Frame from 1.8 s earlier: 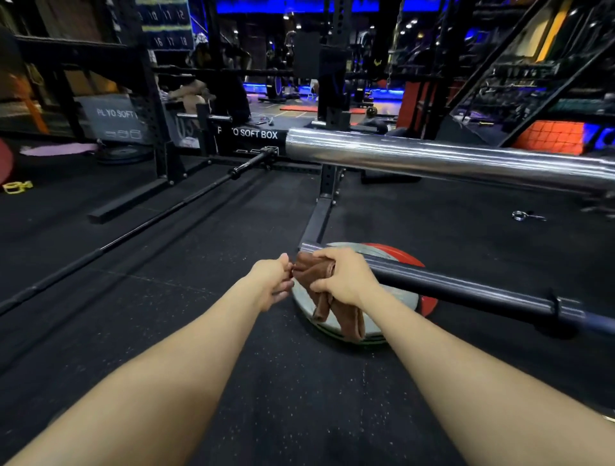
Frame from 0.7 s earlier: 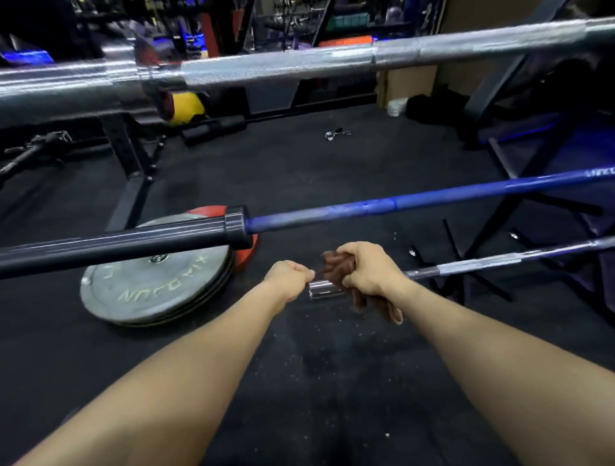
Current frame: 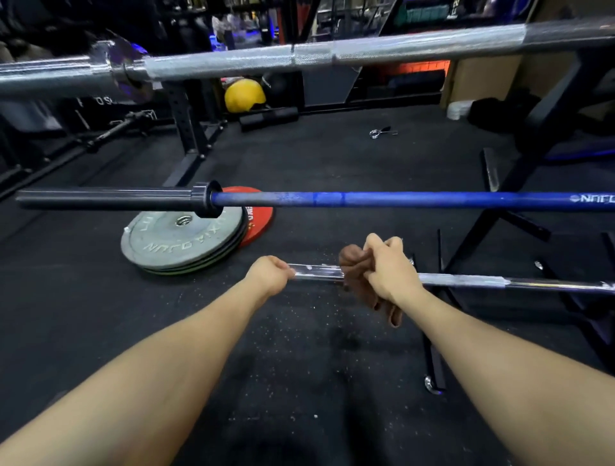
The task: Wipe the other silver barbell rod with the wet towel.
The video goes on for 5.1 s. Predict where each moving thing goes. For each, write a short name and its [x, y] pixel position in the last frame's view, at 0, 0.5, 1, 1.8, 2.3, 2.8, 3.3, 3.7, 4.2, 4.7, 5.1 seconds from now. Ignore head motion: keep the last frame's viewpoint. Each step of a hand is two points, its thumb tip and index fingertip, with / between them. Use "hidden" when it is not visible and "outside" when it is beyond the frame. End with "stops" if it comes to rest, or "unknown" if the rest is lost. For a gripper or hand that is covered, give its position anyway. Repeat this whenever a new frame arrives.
brown towel: [363, 279] [331, 241] [323, 276] [325, 275] [333, 274] [333, 273] [335, 270] [307, 271] [309, 272] [315, 272] [300, 271]
left hand: [293, 270]/[291, 271] [290, 257]/[293, 258] [313, 254]/[309, 258] [319, 255]/[321, 250] [343, 269]/[340, 254] [344, 282]/[345, 252] [356, 277]/[345, 253] [314, 278]/[315, 255] [327, 280]/[329, 252] [325, 283]/[334, 246] [326, 285]/[319, 248]
right hand: [372, 269]/[367, 253] [341, 246]/[336, 238] [329, 283]/[320, 257] [339, 259]/[336, 255] [344, 286]/[344, 255] stops

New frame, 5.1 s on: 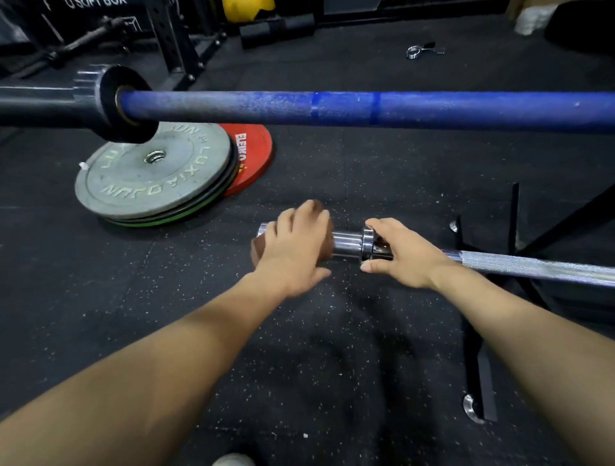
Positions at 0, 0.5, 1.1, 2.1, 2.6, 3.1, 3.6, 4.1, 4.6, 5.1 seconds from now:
brown towel: [293, 238] [257, 236] [263, 238] [327, 237] [295, 235] [309, 235] [331, 239] [274, 236] [272, 234] [322, 238]
left hand: [332, 261]/[324, 204] [284, 222]/[267, 204] [286, 220]/[269, 210] [356, 234]/[350, 204] [323, 227]/[319, 214] [330, 241]/[328, 231] [349, 246]/[345, 243] [292, 227]/[285, 229] [291, 234]/[285, 224] [346, 246]/[341, 233]
right hand: [358, 262]/[363, 216] [358, 264]/[363, 217] [358, 259]/[364, 217] [356, 267]/[365, 222] [359, 252]/[364, 223] [361, 242]/[361, 228] [368, 228]/[364, 225] [362, 244]/[366, 217] [364, 237]/[368, 217] [364, 251]/[366, 216]

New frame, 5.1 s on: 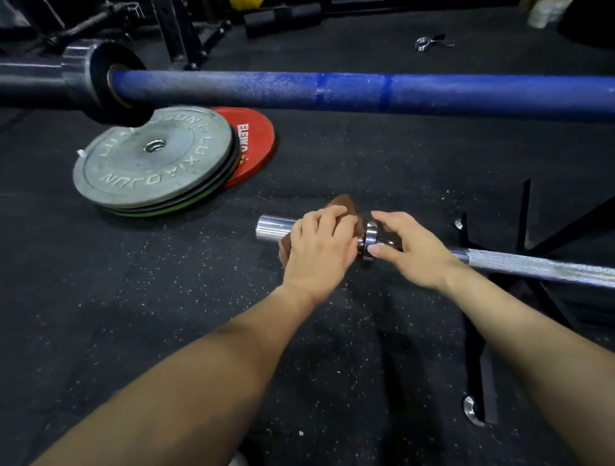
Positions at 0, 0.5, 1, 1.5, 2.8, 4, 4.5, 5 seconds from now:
brown towel: [323, 233] [329, 235] [267, 229] [289, 231] [289, 242] [392, 256] [369, 244] [371, 240]
left hand: [348, 241]/[343, 228] [350, 244]/[342, 235] [281, 213]/[274, 213] [310, 232]/[305, 224] [265, 215]/[240, 234] [354, 211]/[375, 210] [336, 250]/[336, 212] [334, 251]/[333, 215]
right hand: [367, 246]/[369, 210] [369, 253]/[369, 215] [373, 235]/[371, 217] [366, 254]/[372, 213] [363, 252]/[376, 212] [378, 238]/[393, 194] [360, 234]/[390, 201] [351, 219]/[368, 202]

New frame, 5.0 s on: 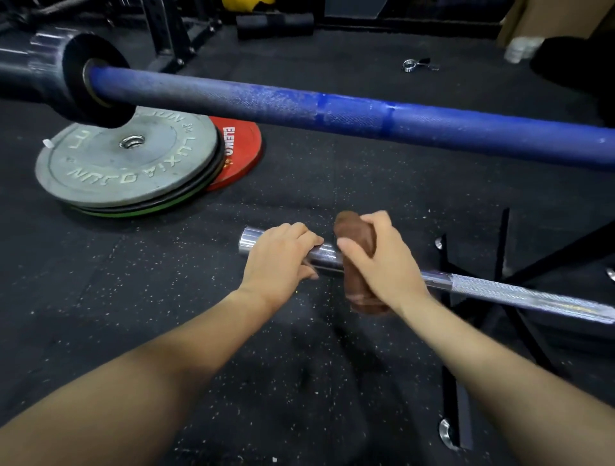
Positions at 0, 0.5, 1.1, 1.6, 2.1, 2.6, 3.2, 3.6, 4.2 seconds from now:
brown towel: [358, 261] [358, 259] [359, 258] [360, 259] [376, 269] [352, 269] [344, 266] [335, 280] [378, 268]
left hand: [320, 269]/[321, 231] [309, 277]/[312, 229] [311, 259]/[313, 221] [308, 269]/[314, 228] [310, 263]/[310, 226] [310, 259]/[310, 230] [310, 255]/[309, 232] [309, 253]/[307, 233] [337, 248]/[341, 216]
right hand: [340, 238]/[357, 222] [343, 250]/[364, 211] [341, 247]/[369, 215] [337, 276]/[374, 211] [356, 282]/[390, 224] [340, 269]/[371, 217] [333, 292]/[331, 265] [363, 338]/[341, 281] [368, 290]/[384, 232]

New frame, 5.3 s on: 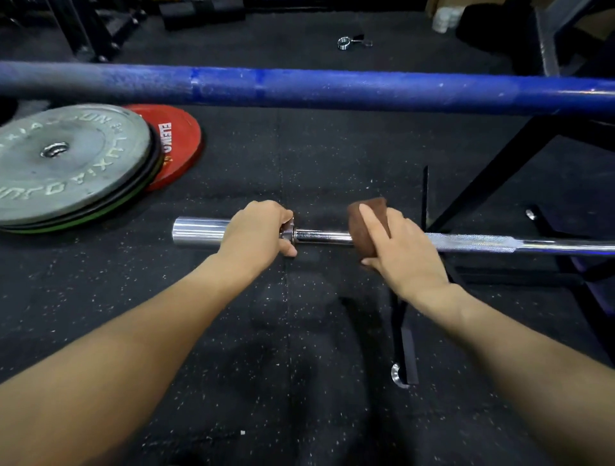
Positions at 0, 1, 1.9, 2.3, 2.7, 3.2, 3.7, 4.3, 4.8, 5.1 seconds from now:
brown towel: [366, 228] [373, 247] [379, 250] [370, 245] [371, 231] [368, 227] [396, 227] [398, 225] [402, 228] [400, 231]
left hand: [293, 253]/[282, 231] [309, 245]/[307, 206] [318, 230]/[315, 222] [317, 227]/[313, 222] [317, 227]/[315, 221] [317, 228]/[317, 224] [315, 231]/[316, 226] [316, 235]/[314, 228] [329, 252]/[334, 228] [347, 247]/[358, 233]
right hand: [366, 268]/[368, 210] [355, 211]/[371, 212] [367, 199]/[371, 216] [368, 207]/[372, 217] [365, 230]/[373, 224] [354, 224]/[367, 219] [397, 254]/[392, 217] [400, 244]/[391, 212] [407, 245]/[395, 217] [400, 251]/[389, 212]

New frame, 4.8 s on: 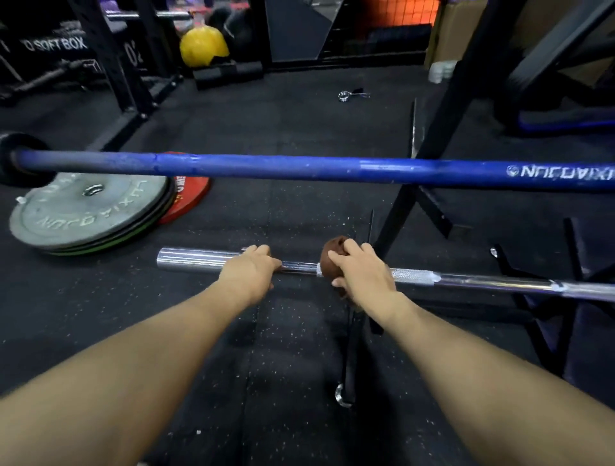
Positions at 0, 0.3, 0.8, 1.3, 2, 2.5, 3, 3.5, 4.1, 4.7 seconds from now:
brown towel: [334, 261] [334, 264] [337, 269] [339, 268] [343, 271] [335, 269] [350, 275] [350, 273] [387, 287] [438, 284]
left hand: [271, 279]/[281, 259] [284, 275]/[299, 264] [304, 269]/[313, 261] [310, 267]/[311, 267] [314, 271]/[315, 260] [313, 271]/[314, 261] [313, 271]/[314, 259] [313, 273]/[308, 263] [340, 269]/[343, 263] [362, 269]/[359, 266]
right hand: [337, 275]/[331, 252] [332, 280]/[328, 247] [344, 288]/[330, 247] [358, 304]/[349, 274] [342, 277]/[331, 250] [332, 271]/[328, 249] [353, 279]/[350, 259] [342, 270]/[354, 274] [397, 287]/[388, 285] [433, 282]/[417, 272]

